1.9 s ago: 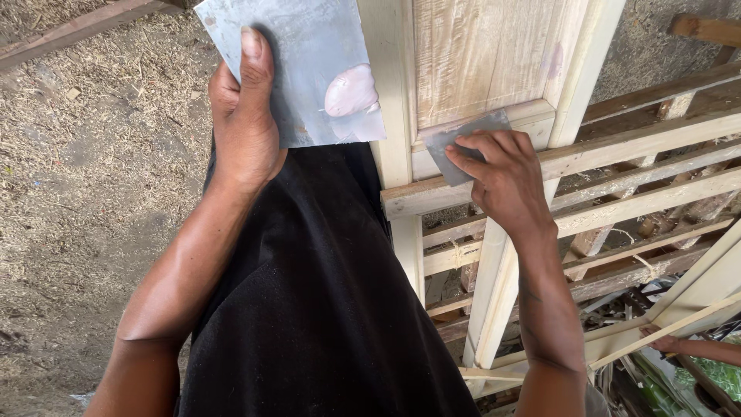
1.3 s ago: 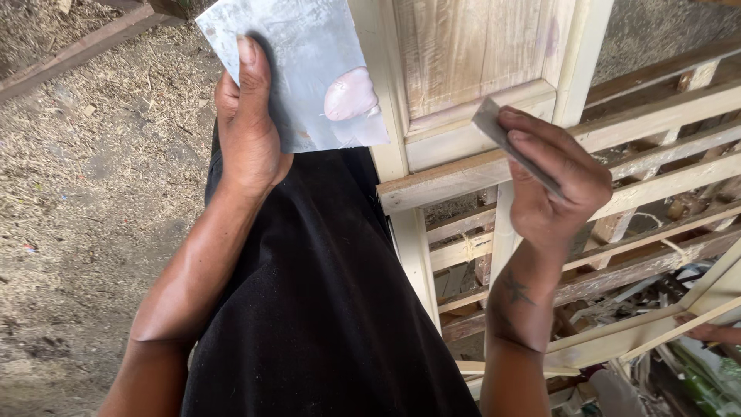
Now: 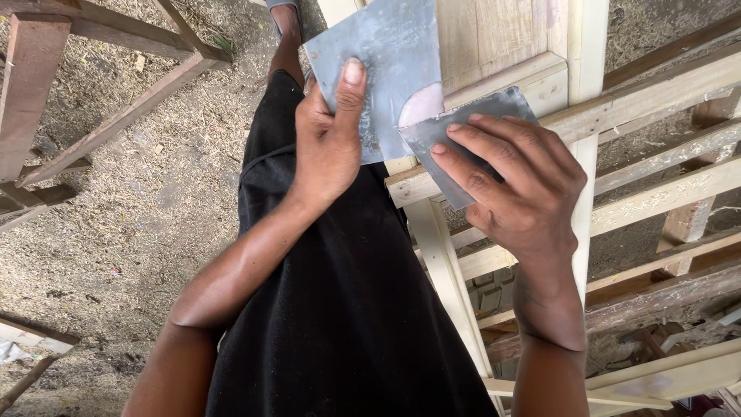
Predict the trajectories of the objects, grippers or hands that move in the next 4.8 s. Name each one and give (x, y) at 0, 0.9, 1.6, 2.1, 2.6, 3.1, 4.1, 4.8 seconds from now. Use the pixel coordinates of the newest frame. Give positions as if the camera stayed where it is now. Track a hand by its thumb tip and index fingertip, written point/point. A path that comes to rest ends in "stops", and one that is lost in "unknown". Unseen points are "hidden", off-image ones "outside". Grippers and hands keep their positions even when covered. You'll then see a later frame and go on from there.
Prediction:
large metal plate with pink filler: (382, 75) (282, 28) (233, 56) outside outside outside outside outside
small gray metal scraper: (469, 145) (394, 135) (388, 96) (401, 55) outside outside outside outside
left hand: (354, 73)/(374, 101) (219, 46)/(266, 13) (151, 59)/(211, 14) outside outside outside outside outside
right hand: (468, 164)/(440, 152) (381, 180)/(385, 172) (379, 126)/(369, 117) (414, 57)/(396, 44) (283, 32)/(225, 3) outside outside outside

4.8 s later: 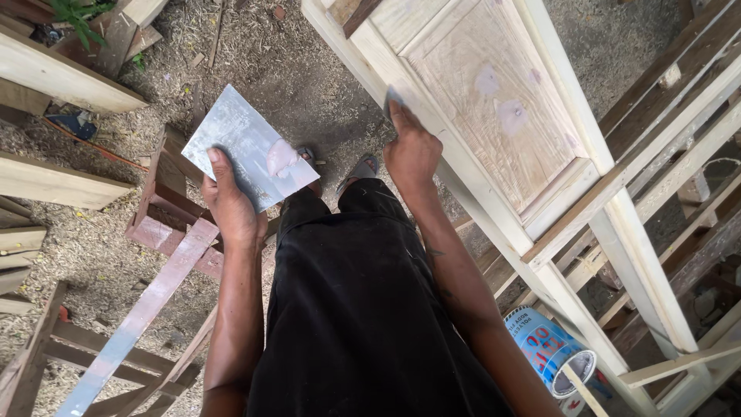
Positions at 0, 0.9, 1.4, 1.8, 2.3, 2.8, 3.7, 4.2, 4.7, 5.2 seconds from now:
large metal plate with pink filler: (247, 148) (335, 103) (356, 83) (368, 50) outside outside outside outside outside outside
small gray metal scraper: (395, 107) (452, 130) (479, 147) (454, 127) (509, 21) (418, 22) (442, 51) (447, 44) (445, 28) outside
left hand: (208, 153)/(230, 143) (308, 93)/(316, 88) (328, 72)/(333, 60) (346, 39)/(361, 29) outside outside outside outside outside outside
right hand: (403, 140)/(387, 103) (459, 159)/(457, 127) (483, 153)/(483, 143) (446, 171)/(459, 146) (486, 28)/(498, 19) (401, 33)/(397, 12) (440, 57)/(441, 51) (444, 52)/(438, 46) (434, 40)/(439, 34) outside

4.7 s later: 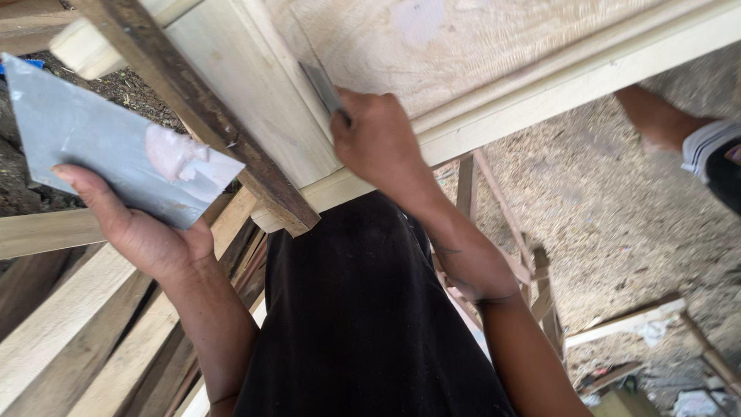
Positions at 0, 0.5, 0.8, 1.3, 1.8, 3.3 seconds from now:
large metal plate with pink filler: (113, 145) (2, 223) (61, 182) (230, 104) (211, 139) (166, 152)
small gray metal scraper: (325, 90) (251, 206) (283, 216) (390, 144) (367, 177) (372, 132)
left hand: (66, 186)/(81, 135) outside outside/(11, 163) (180, 124)/(237, 134) (171, 155)/(232, 165) (116, 169)/(152, 138)
right hand: (337, 118)/(331, 100) (289, 234)/(263, 199) (346, 223)/(299, 200) (401, 147)/(384, 142) (368, 184)/(345, 186) (402, 117)/(374, 132)

